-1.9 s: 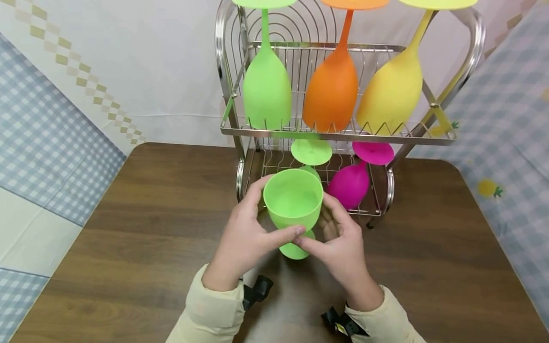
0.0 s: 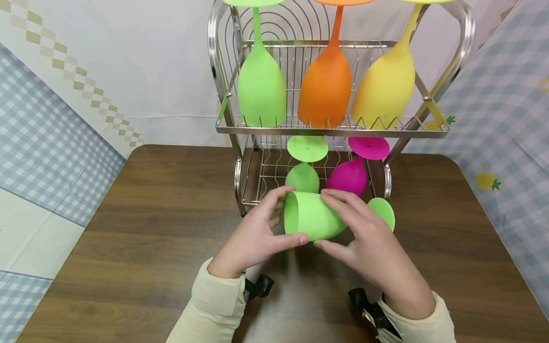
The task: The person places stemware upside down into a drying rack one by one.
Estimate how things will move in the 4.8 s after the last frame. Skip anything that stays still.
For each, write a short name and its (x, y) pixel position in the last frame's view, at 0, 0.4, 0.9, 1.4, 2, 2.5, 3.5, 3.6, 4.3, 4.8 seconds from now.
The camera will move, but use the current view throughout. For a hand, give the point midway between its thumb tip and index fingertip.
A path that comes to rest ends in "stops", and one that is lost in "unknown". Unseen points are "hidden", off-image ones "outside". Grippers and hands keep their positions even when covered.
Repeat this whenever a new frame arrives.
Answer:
light green plastic wine glass: (321, 216) (320, 204) (319, 188) (323, 191) (331, 197) (332, 198) (352, 196) (357, 195) (365, 196) (358, 198)
left hand: (303, 212) (295, 201) (288, 193) (293, 196) (300, 201) (300, 201) (242, 171) (239, 172) (244, 177) (244, 177)
right hand: (319, 220) (337, 211) (346, 196) (347, 186) (348, 189) (347, 190) (359, 190) (363, 190) (372, 191) (363, 192)

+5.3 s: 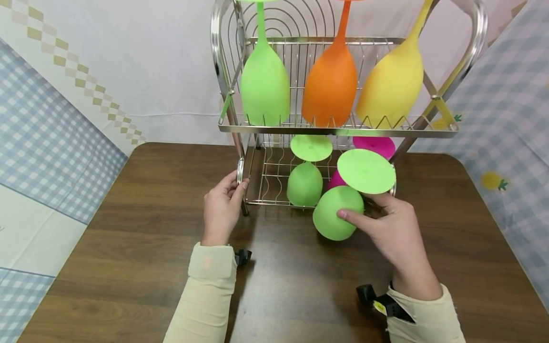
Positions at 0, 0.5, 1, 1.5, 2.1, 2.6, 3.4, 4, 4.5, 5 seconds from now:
light green plastic wine glass: (345, 204) (337, 205) (319, 209) (301, 209) (286, 203) (278, 196) (271, 185) (268, 177) (267, 174) (263, 176)
right hand: (348, 197) (339, 201) (321, 205) (303, 205) (287, 197) (279, 190) (273, 176) (271, 168) (269, 164) (266, 167)

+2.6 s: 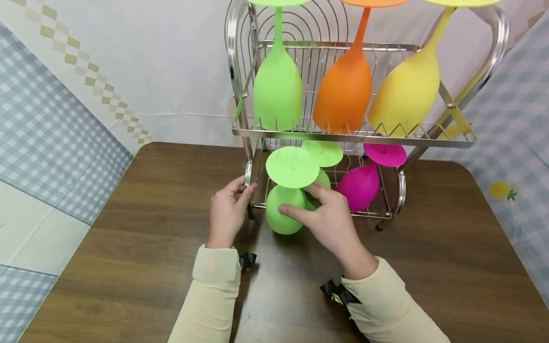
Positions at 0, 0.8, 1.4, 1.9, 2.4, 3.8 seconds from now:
light green plastic wine glass: (287, 200) (279, 189) (277, 181) (275, 177) stops
right hand: (288, 194) (282, 180) (279, 172) (277, 167) (274, 171) (279, 177)

